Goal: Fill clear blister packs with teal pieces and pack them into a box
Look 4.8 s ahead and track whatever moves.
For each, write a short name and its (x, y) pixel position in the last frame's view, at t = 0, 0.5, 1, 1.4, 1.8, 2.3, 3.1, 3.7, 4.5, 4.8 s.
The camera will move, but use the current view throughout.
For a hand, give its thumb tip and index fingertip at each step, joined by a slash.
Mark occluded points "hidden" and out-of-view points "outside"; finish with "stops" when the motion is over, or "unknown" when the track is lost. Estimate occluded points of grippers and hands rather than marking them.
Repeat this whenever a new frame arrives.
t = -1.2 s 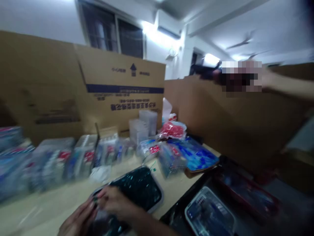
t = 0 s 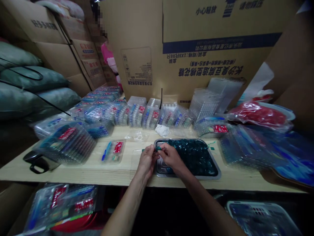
teal square piece: (158, 148) (150, 155) (135, 157) (143, 161) hidden hidden (141, 157) stops
teal square piece: hidden hidden hidden hidden hidden hidden (169, 148) (151, 153) (142, 162) (141, 162)
left hand: (156, 146)/(156, 149) (151, 157)/(150, 152) (135, 156)/(134, 153) (143, 161)/(148, 161) (145, 165)/(150, 161) (140, 161)/(145, 159) (170, 150)/(169, 146) (150, 152)/(150, 150) (141, 163)/(146, 161) (147, 158)/(151, 155)
right hand: (158, 152)/(159, 153) (155, 160)/(149, 157) (173, 159)/(168, 155) (173, 161)/(168, 156) (173, 162)/(167, 156) (169, 153)/(166, 149) (169, 152)/(166, 145) (170, 159)/(164, 151) (179, 167)/(172, 163) (180, 166)/(173, 161)

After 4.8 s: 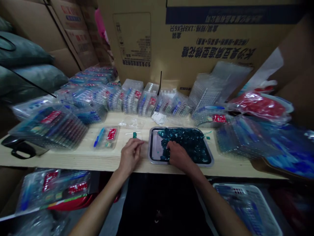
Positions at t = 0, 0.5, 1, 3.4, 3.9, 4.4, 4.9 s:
teal square piece: hidden hidden (167, 139) hidden (167, 149) (165, 148) (131, 152)
left hand: (141, 146)/(146, 143) (161, 139)/(164, 137) (167, 143)/(166, 139) unknown
right hand: (175, 154)/(168, 149) (184, 142)/(177, 138) (168, 142)/(164, 138) unknown

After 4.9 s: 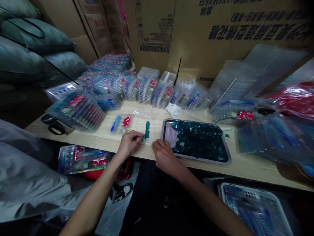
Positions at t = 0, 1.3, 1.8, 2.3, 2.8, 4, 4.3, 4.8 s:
clear plastic blister insert: (144, 132) (144, 132) (144, 132) (146, 144) (146, 146) (140, 143) (140, 141) (135, 150)
teal square piece: (148, 127) (148, 127) (148, 127) (151, 140) (151, 140) (145, 138) (143, 136) (136, 145)
teal square piece: (147, 132) (147, 132) (147, 132) (150, 144) (149, 146) (144, 143) (143, 141) (138, 150)
teal square piece: (147, 136) (147, 136) (147, 136) (148, 149) (148, 151) (143, 149) (142, 145) (142, 154)
teal square piece: (144, 138) hidden (147, 141) (146, 155) (146, 157) (142, 155) (141, 150) (143, 159)
blister pack with blue pen and red packet: (122, 124) (122, 124) (122, 124) (122, 124) (122, 124) (122, 124) (117, 125) (121, 131)
left hand: (142, 137)/(143, 136) (142, 148)/(150, 139) (126, 135)/(125, 127) (127, 140)/(127, 133) (122, 139)/(117, 131) (129, 136)/(126, 127) (128, 131)/(122, 125) (117, 136)/(112, 133)
right hand: (157, 154)/(152, 151) (160, 157)/(150, 148) (159, 156)/(148, 147) (155, 168)/(148, 162) (155, 166)/(149, 161) (151, 165)/(145, 159) (152, 157)/(145, 157) (154, 163)/(149, 165)

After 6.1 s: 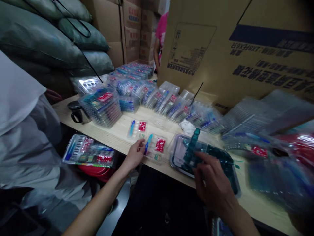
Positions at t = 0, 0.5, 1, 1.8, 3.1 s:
clear plastic blister insert: (188, 146) (171, 143) (152, 142) (155, 144) (111, 131)
teal square piece: (194, 138) (173, 139) (154, 140) (160, 139) (113, 126)
teal square piece: (191, 146) (171, 143) (165, 143) (157, 143) (112, 131)
teal square piece: (189, 153) hidden hidden (156, 147) (110, 135)
teal square piece: (186, 160) hidden hidden hidden (108, 139)
blister pack with blue pen and red packet: (156, 147) (158, 149) (159, 145) (159, 147) (115, 132)
left hand: (145, 146)/(145, 140) (154, 134)/(157, 137) (144, 133)/(146, 140) (151, 143)/(151, 144) (106, 133)/(103, 130)
right hand: (195, 170)/(193, 171) (172, 162)/(164, 162) (140, 162)/(139, 156) (157, 161)/(152, 148) (145, 153)/(138, 139)

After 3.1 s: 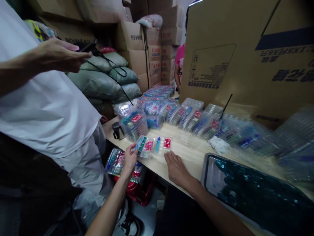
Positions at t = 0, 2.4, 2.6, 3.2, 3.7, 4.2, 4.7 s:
blister pack with blue pen and red packet: (145, 147) (128, 113) (131, 111) stops
left hand: (138, 148)/(135, 144) (135, 104)/(132, 107) (139, 113)/(132, 110) (142, 114)/(134, 108) (144, 116)/(137, 107) (145, 115)/(137, 108) (143, 114)/(137, 109)
right hand: (173, 170)/(165, 155) (185, 185)/(183, 168) stops

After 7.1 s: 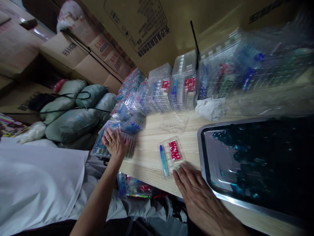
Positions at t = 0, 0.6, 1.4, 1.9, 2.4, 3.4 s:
right hand: (185, 191)/(174, 172) (185, 194)/(174, 173) (133, 174)/(133, 161) (126, 157)/(131, 146) (125, 155)/(130, 145) (126, 159)/(130, 146)

